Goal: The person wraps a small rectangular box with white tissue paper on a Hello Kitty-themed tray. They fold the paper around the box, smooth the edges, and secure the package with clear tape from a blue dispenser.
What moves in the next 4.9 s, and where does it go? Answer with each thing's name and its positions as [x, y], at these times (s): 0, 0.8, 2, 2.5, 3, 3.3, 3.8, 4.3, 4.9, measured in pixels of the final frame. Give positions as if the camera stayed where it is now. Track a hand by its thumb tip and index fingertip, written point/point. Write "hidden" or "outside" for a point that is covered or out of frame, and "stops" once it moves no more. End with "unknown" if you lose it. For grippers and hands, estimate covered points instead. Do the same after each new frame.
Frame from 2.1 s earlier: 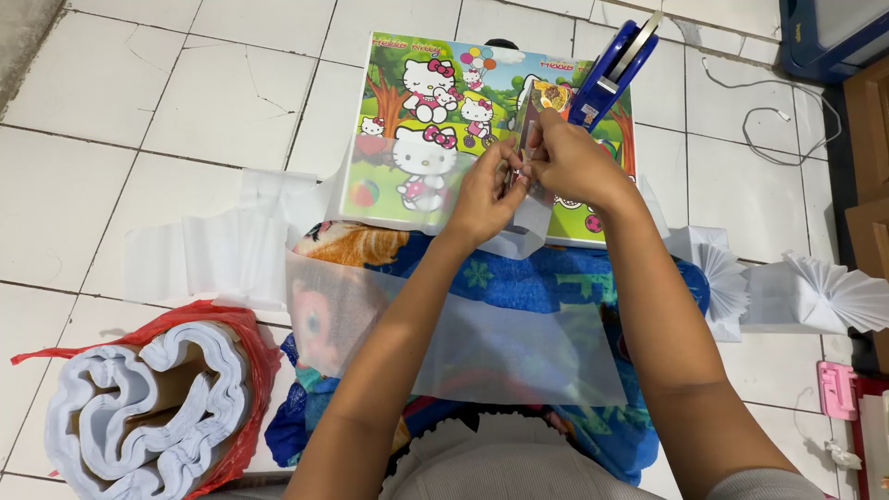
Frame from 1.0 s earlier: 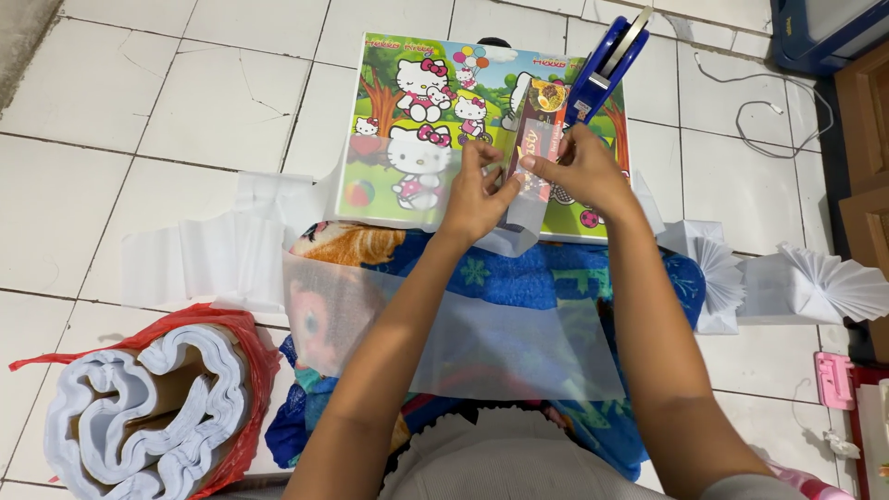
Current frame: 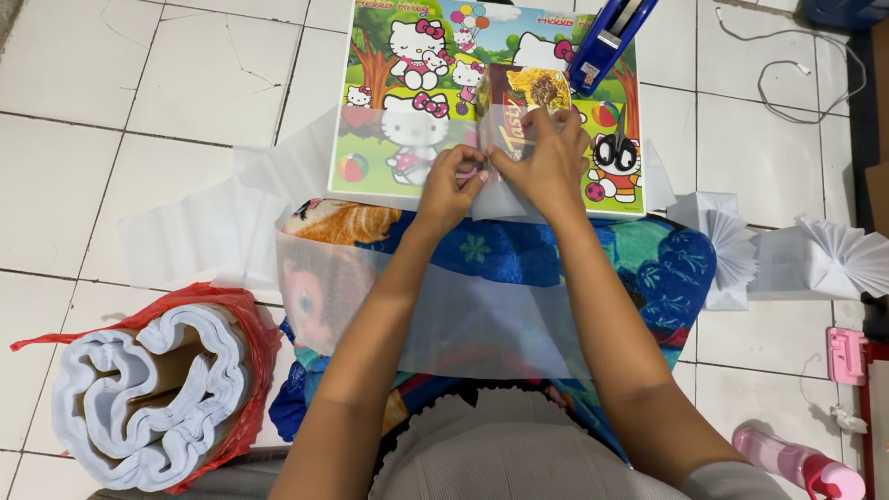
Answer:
brown Tasty food box: [525, 122] [524, 119] [524, 99] [512, 93] [505, 93] [503, 91] [500, 92] [501, 90] [512, 79]
white tissue paper strip: [458, 164] [457, 159] [458, 148] [454, 141] stops
left hand: [483, 177]/[478, 160] [486, 170]/[478, 167] [481, 167]/[473, 146] [492, 200]/[474, 145] [487, 195]/[470, 149] [485, 189]/[470, 150] [479, 177]/[470, 148] [480, 175]/[469, 146] [506, 179]/[491, 148]
right hand: [494, 157]/[527, 127] [545, 145]/[566, 139] [542, 129]/[572, 105] [510, 115]/[552, 85] [488, 119]/[533, 85] [479, 119]/[524, 82] [472, 116]/[522, 81] [471, 115]/[522, 80] [511, 101]/[542, 92]

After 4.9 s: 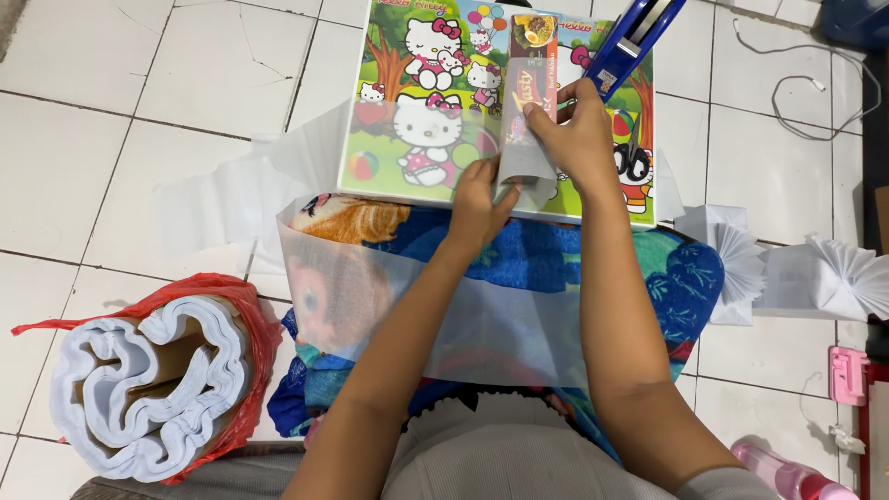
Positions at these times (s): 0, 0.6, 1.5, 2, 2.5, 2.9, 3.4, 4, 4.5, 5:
brown Tasty food box: [531, 86] [498, 86] [522, 108] [545, 94] [532, 90] [528, 86] [485, 83] [495, 109] [519, 102] [523, 103]
white tissue paper strip: [469, 142] [465, 146] [478, 148] [493, 147] [485, 144] [484, 140] [467, 130] [477, 145] [495, 140] [499, 140]
left hand: [518, 186]/[505, 154] [470, 125]/[471, 109] [483, 156]/[473, 138] [501, 172]/[497, 152] [491, 177]/[488, 149] [499, 126]/[500, 136] [458, 134]/[451, 121] [477, 169]/[453, 137] [511, 172]/[470, 120] [521, 181]/[472, 123]
right hand: [528, 108]/[559, 101] [497, 101]/[518, 113] [541, 132]/[554, 124] [543, 127]/[577, 87] [509, 127]/[539, 80] [523, 106]/[536, 74] [468, 117]/[513, 86] [517, 121]/[547, 101] [545, 141]/[545, 145] [550, 140]/[554, 131]

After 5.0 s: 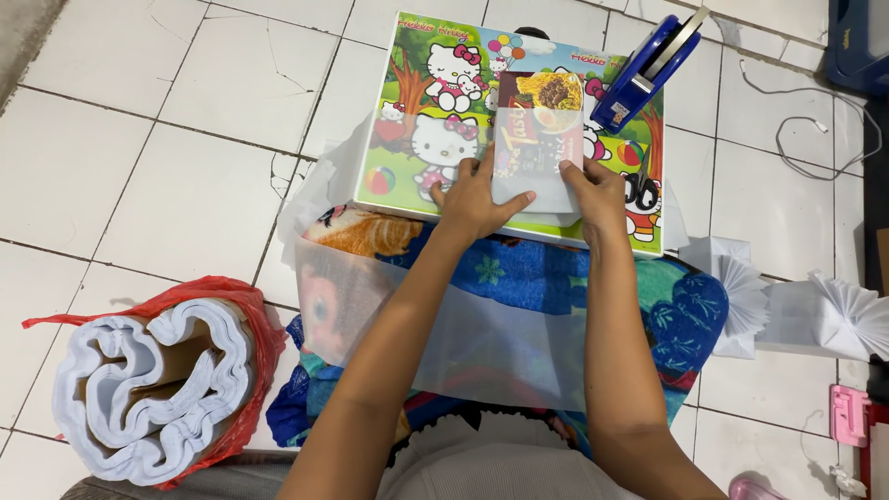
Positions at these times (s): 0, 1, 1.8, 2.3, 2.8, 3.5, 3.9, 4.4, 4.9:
brown Tasty food box: [539, 128] [529, 102] [533, 106] [538, 104] [536, 105] [537, 104] [521, 114] [516, 131] [519, 126]
left hand: [533, 202]/[488, 143] [502, 192]/[503, 157] [518, 196]/[505, 159] [503, 210]/[506, 156] [509, 216]/[506, 158] [512, 219]/[510, 162] [515, 220]/[514, 178] [449, 172]/[447, 144] [494, 183]/[474, 153]
right hand: [563, 164]/[566, 155] [522, 151]/[549, 103] [541, 144]/[566, 112] [540, 189]/[552, 174] [535, 189]/[551, 173] [562, 127]/[571, 152] [511, 143]/[541, 145] [472, 160]/[501, 151] [538, 162]/[554, 158]

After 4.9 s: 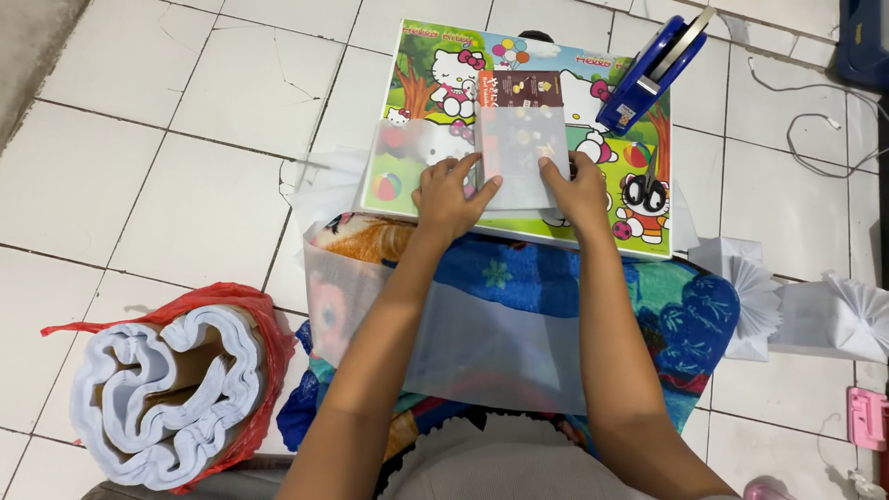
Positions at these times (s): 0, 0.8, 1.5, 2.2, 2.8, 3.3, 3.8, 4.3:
brown Tasty food box: [522, 128] [544, 125] [529, 111] [521, 109] [501, 105] [468, 134] [487, 135] [514, 133]
white tissue paper strip: [511, 158] [535, 159] [524, 148] [517, 145] [500, 141] [466, 163] [485, 165] [511, 167]
left hand: [499, 184]/[478, 156] [507, 177]/[494, 170] [505, 182]/[500, 163] [500, 177]/[499, 159] [453, 152]/[442, 140] [447, 155]/[426, 133] [463, 168]/[441, 157] [475, 169]/[440, 148]
right hand: [542, 163]/[558, 159] [567, 153]/[590, 143] [527, 146]/[554, 117] [514, 143]/[540, 114] [483, 148]/[504, 120] [473, 163]/[483, 127] [518, 159]/[523, 166] [542, 160]/[561, 154]

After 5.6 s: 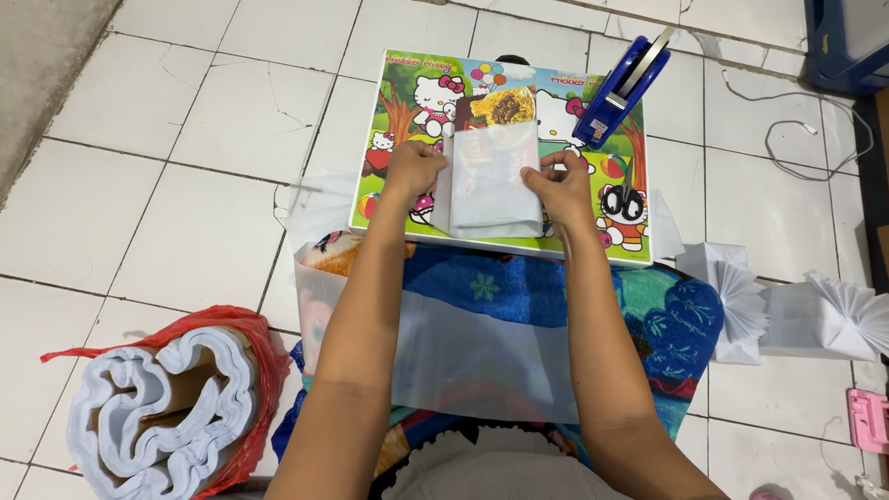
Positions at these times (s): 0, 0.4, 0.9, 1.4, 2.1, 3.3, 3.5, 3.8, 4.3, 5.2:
white tissue paper strip: [492, 178] [501, 187] [506, 193] [504, 190] [509, 188] stops
piece of clear tape: hidden hidden hidden hidden hidden hidden hidden hidden [619, 93] [603, 118]
left hand: [446, 159]/[439, 161] [456, 178]/[466, 163] [476, 188]/[471, 146] [477, 184]/[469, 149] [479, 228]/[476, 218] [481, 188]/[480, 154] stops
right hand: [523, 172]/[540, 164] [534, 182]/[545, 175] [540, 189]/[549, 183] [527, 186]/[488, 141] [522, 176]/[480, 155] [509, 188]/[543, 141] [506, 191]/[545, 138] [534, 176]/[562, 135] [614, 97]/[612, 102] [605, 110]/[604, 121]

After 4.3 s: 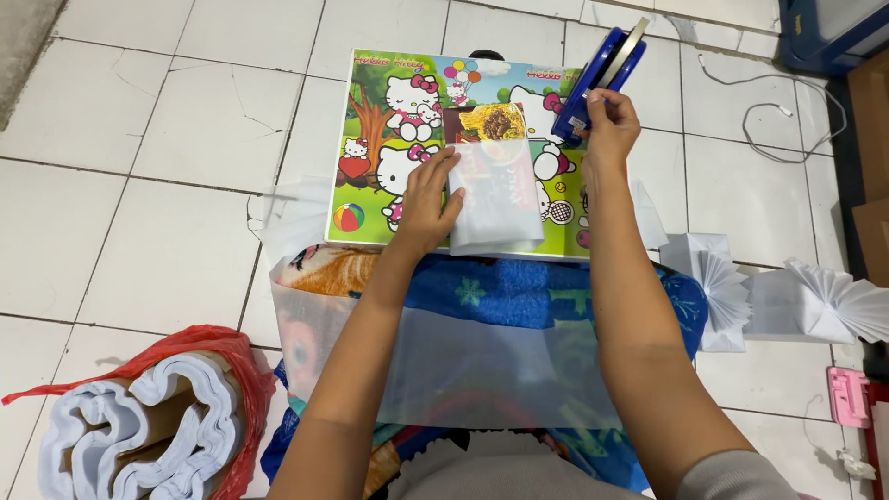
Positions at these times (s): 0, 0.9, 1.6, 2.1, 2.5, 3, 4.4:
piece of clear tape: [600, 87] [584, 113] [476, 134] [458, 137] stops
left hand: [461, 193]/[456, 156] [463, 191]/[457, 155] [465, 191]/[454, 145] [465, 192]/[438, 136] [466, 192]/[438, 138] [466, 192]/[438, 137] [465, 192]/[446, 142]
right hand: [595, 91]/[593, 97] [587, 104]/[586, 115] [485, 129]/[485, 129] [469, 145]/[459, 127] [468, 144]/[466, 126] [466, 147]/[464, 124] [603, 85]/[604, 92]

